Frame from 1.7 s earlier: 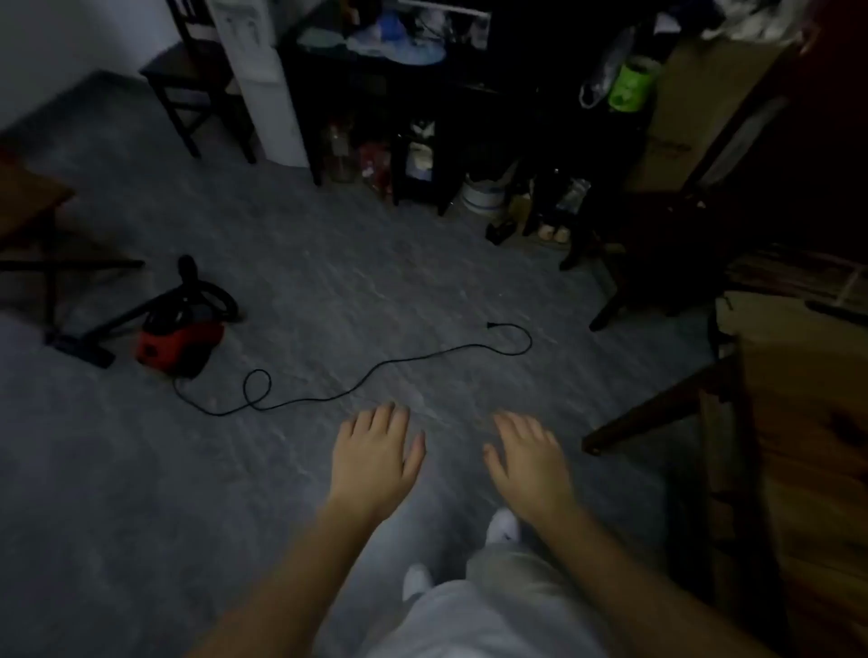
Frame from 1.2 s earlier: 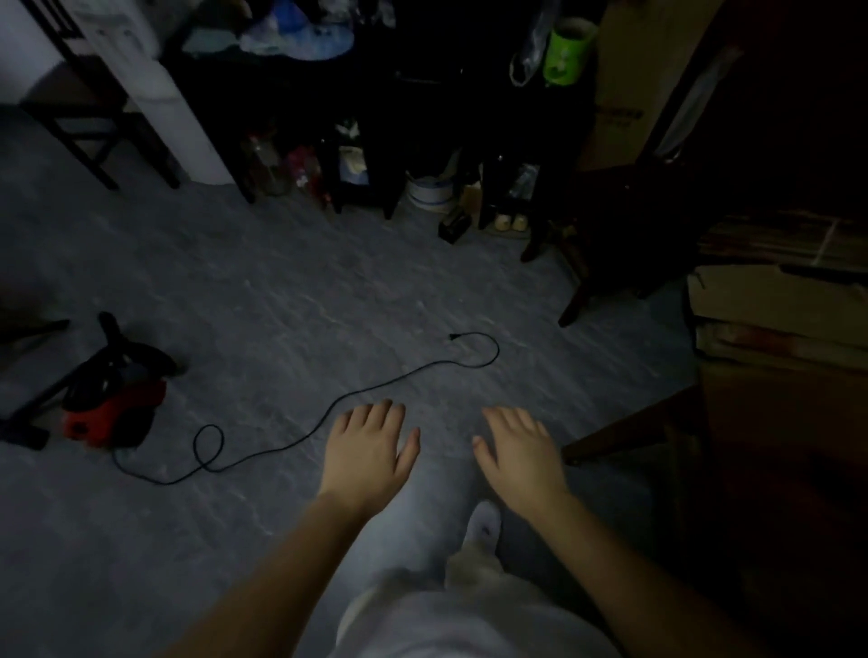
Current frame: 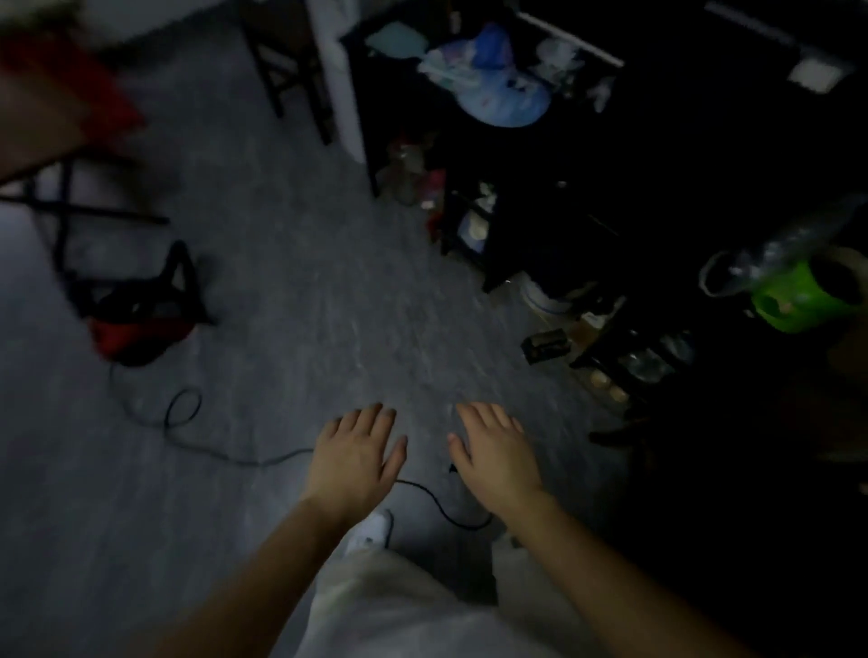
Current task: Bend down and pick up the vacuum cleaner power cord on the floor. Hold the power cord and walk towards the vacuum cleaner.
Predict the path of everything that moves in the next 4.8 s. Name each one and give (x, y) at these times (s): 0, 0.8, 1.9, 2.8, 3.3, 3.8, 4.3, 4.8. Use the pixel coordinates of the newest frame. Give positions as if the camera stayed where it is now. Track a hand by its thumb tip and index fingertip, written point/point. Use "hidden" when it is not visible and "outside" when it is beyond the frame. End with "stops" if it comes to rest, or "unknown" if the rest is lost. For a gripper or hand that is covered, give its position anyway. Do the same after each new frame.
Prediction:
black power cord with plug: (271, 461) (271, 461) (306, 440) (275, 451) (188, 419) (57, 511) outside outside
left hand: (401, 438)/(386, 421) (430, 496)/(419, 492) (388, 464)/(370, 434) (89, 546)/(85, 523) outside outside outside outside
right hand: (454, 433)/(460, 407) (457, 483)/(464, 472) (416, 445)/(415, 442) (134, 475)/(132, 480) outside outside outside outside

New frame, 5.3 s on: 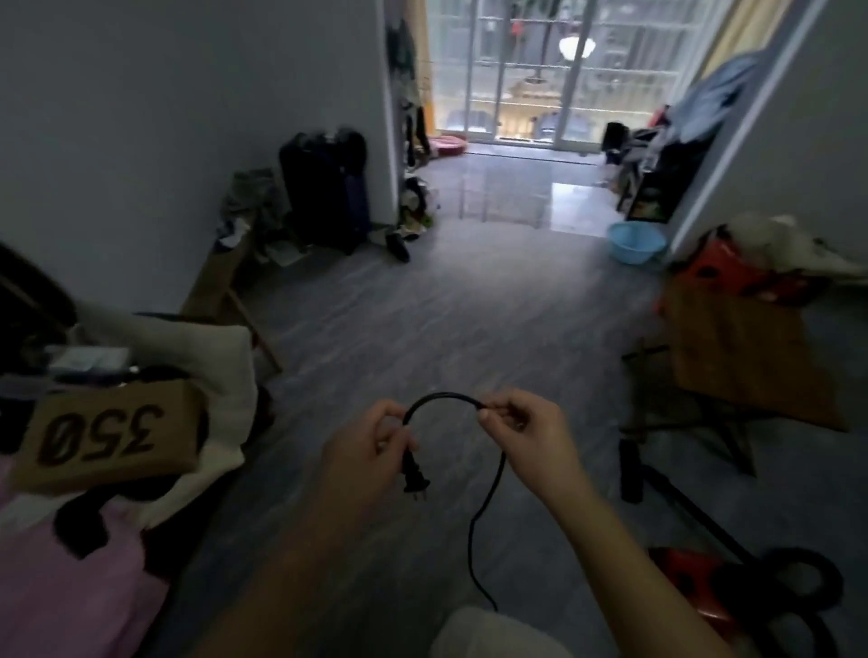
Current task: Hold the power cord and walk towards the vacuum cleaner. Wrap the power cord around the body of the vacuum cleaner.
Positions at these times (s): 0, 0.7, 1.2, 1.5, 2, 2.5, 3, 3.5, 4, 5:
black power cord with plug: (486, 502) (512, 308) (577, 335) (575, 394) (581, 473) (618, 485) (605, 525) (593, 553) (632, 569) (644, 570)
left hand: (405, 428)/(414, 424) (472, 254)/(474, 256) (576, 305)/(577, 305) (595, 362)/(598, 366) (614, 421)/(627, 430) (641, 447)/(646, 456) (613, 488)/(617, 493) (630, 530)/(631, 533) (674, 542)/(681, 545) (680, 533)/(686, 538)
right hand: (482, 412)/(481, 414) (518, 266)/(516, 265) (614, 327)/(612, 322) (625, 399)/(622, 391) (649, 472)/(647, 471) (666, 490)/(666, 490) (624, 530)/(623, 531) (640, 575)/(644, 574) (689, 588)/(690, 581) (676, 578)/(680, 575)

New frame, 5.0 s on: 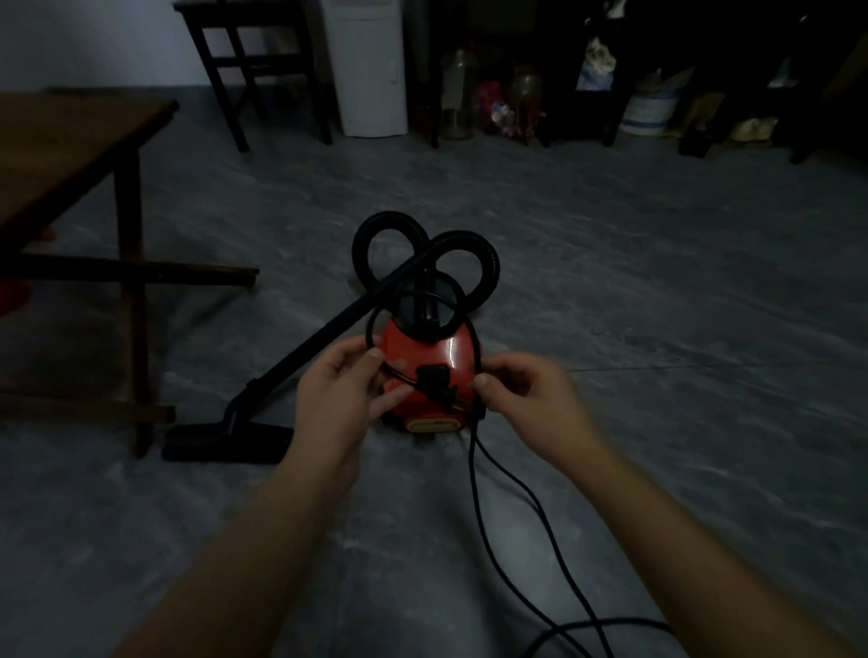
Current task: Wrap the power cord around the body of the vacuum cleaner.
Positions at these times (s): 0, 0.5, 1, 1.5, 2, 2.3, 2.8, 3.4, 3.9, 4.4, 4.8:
black power cord with plug: (473, 448) (455, 445) (505, 473) (528, 488) (505, 494) (507, 484) (493, 478) (516, 490) (497, 467) (524, 465) (528, 473)
left hand: (375, 353)/(385, 342) (374, 362)/(383, 350) (396, 385)/(384, 353) (424, 406)/(420, 381) (446, 427)/(429, 390) (439, 406)/(422, 390) (428, 391)/(410, 388) (431, 408)/(438, 375) (413, 371)/(406, 359) (416, 373)/(394, 351) (414, 378)/(408, 360)
right hand: (477, 377)/(468, 370) (448, 400)/(445, 382) (471, 392)/(452, 375) (466, 402)/(470, 388) (436, 404)/(447, 392) (441, 386)/(440, 380) (443, 390)/(441, 379) (439, 402)/(434, 382) (454, 383)/(446, 372) (474, 370)/(459, 365) (468, 373)/(458, 368)

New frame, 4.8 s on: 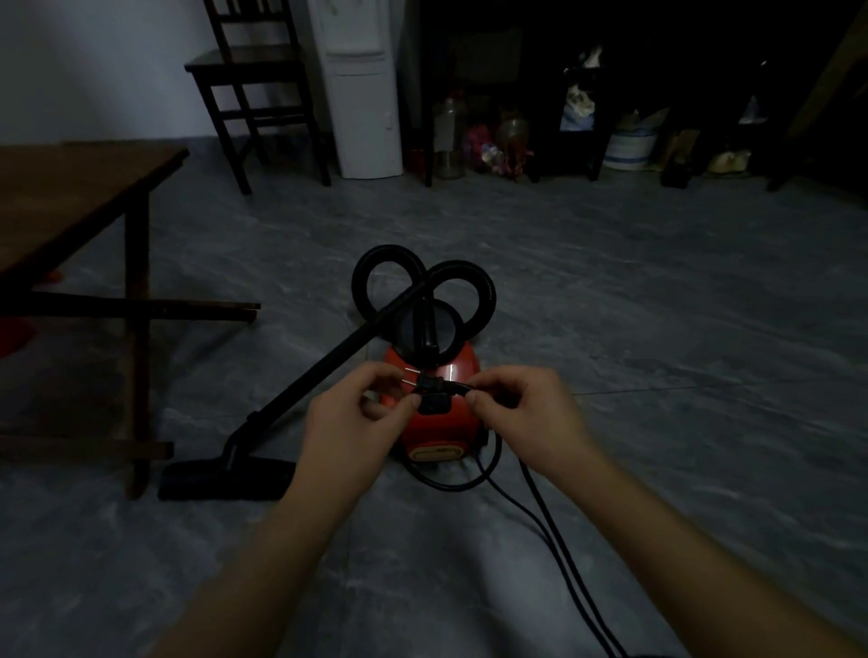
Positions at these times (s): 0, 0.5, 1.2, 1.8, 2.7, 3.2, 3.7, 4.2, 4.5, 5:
black power cord with plug: (534, 491) (552, 499) (500, 446) (492, 438) (477, 458) (478, 459) (520, 477) (503, 463) (512, 482) (516, 456)
left hand: (416, 398)/(410, 381) (433, 410)/(411, 372) (418, 401)/(422, 390) (404, 395)/(404, 376) (394, 391)/(404, 376) (412, 403)/(417, 397) (421, 384)/(425, 386) (428, 407)/(433, 402) (437, 433)/(444, 418) (397, 387)/(404, 388)
right hand: (470, 393)/(460, 388) (462, 400)/(451, 391) (472, 385)/(459, 371) (496, 373)/(474, 363) (491, 397)/(474, 393) (481, 403)/(464, 398) (484, 390)/(468, 377) (487, 393)/(475, 395) (470, 404)/(457, 403) (492, 383)/(480, 371)

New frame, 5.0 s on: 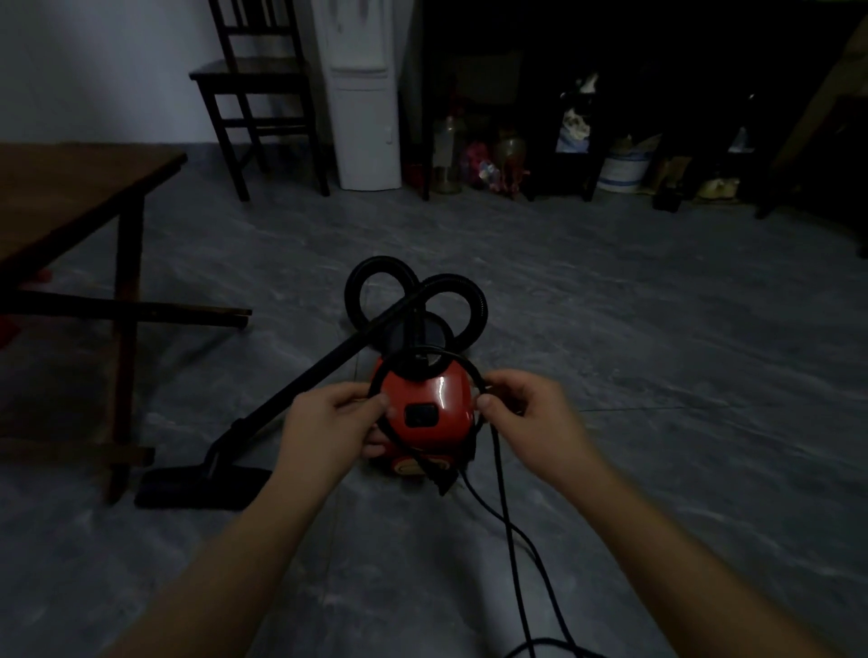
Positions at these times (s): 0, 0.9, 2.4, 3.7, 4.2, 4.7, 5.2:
black power cord with plug: (499, 472) (484, 476) (475, 469) (506, 481) (459, 486) stops
left hand: (383, 398)/(390, 400) (382, 399)/(386, 406) (365, 401)/(373, 401) (372, 410)/(360, 391) (443, 451)/(428, 419) (438, 430)/(421, 423) (408, 402)/(406, 413)
right hand: (478, 397)/(466, 385) (473, 396)/(463, 395) (462, 399)/(461, 412) (465, 397)/(448, 396) (447, 418)/(440, 425) (435, 400)/(435, 414) (437, 426)/(420, 409)

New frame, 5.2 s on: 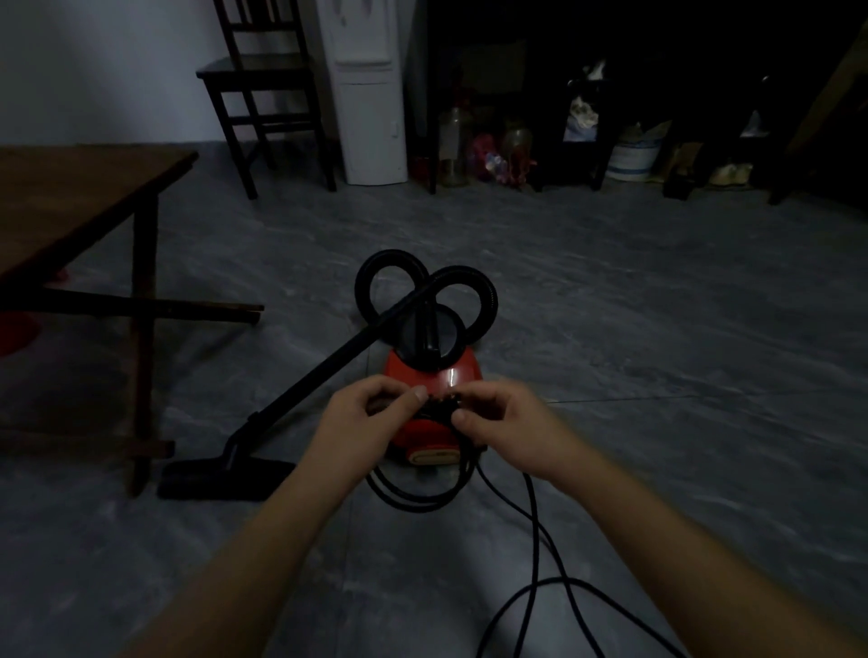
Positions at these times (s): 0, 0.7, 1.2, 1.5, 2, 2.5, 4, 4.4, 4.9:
black power cord with plug: (472, 472) (468, 468) (494, 478) (497, 489) (492, 480) (481, 448) (499, 472) (487, 449) (470, 409)
left hand: (424, 390)/(422, 401) (417, 383)/(423, 374) (411, 414)/(406, 404) (423, 443)/(433, 401) (425, 429)/(433, 421) (397, 383)/(404, 389) (431, 427)/(433, 414) (417, 415)/(420, 410) (381, 380)/(391, 383)
right hand: (453, 414)/(435, 398) (451, 415)/(447, 398) (466, 413)/(447, 405) (456, 430)/(439, 426) (453, 410)/(444, 405) (478, 376)/(464, 366) (469, 400)/(453, 399) (477, 386)/(464, 382) (480, 378)/(467, 366)

